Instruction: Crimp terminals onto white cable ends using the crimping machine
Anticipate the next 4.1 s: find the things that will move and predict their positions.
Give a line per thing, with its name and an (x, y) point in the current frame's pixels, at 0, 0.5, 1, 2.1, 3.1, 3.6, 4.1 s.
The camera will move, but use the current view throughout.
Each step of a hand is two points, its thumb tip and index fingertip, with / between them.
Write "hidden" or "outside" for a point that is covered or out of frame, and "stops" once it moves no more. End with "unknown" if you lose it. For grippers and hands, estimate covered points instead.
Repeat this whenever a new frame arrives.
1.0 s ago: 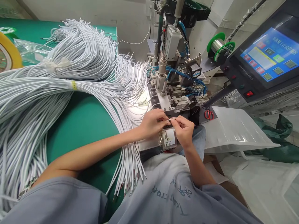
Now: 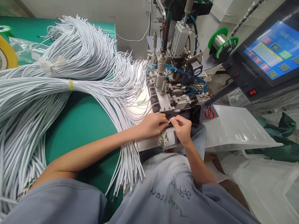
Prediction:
white cable: hidden hidden hidden hidden hidden (146, 150) (173, 126)
left hand: (166, 124)/(166, 126) (163, 123)/(166, 121) (162, 124)/(166, 122) (158, 125)/(156, 128) (152, 120)/(155, 119) (160, 124)/(161, 125) (172, 127)/(175, 127)
right hand: (172, 119)/(169, 123) (171, 120)/(171, 123) (170, 120)/(171, 122) (169, 118)/(172, 123) (152, 154)/(151, 158) (150, 158)/(148, 160) (178, 126)/(178, 125)

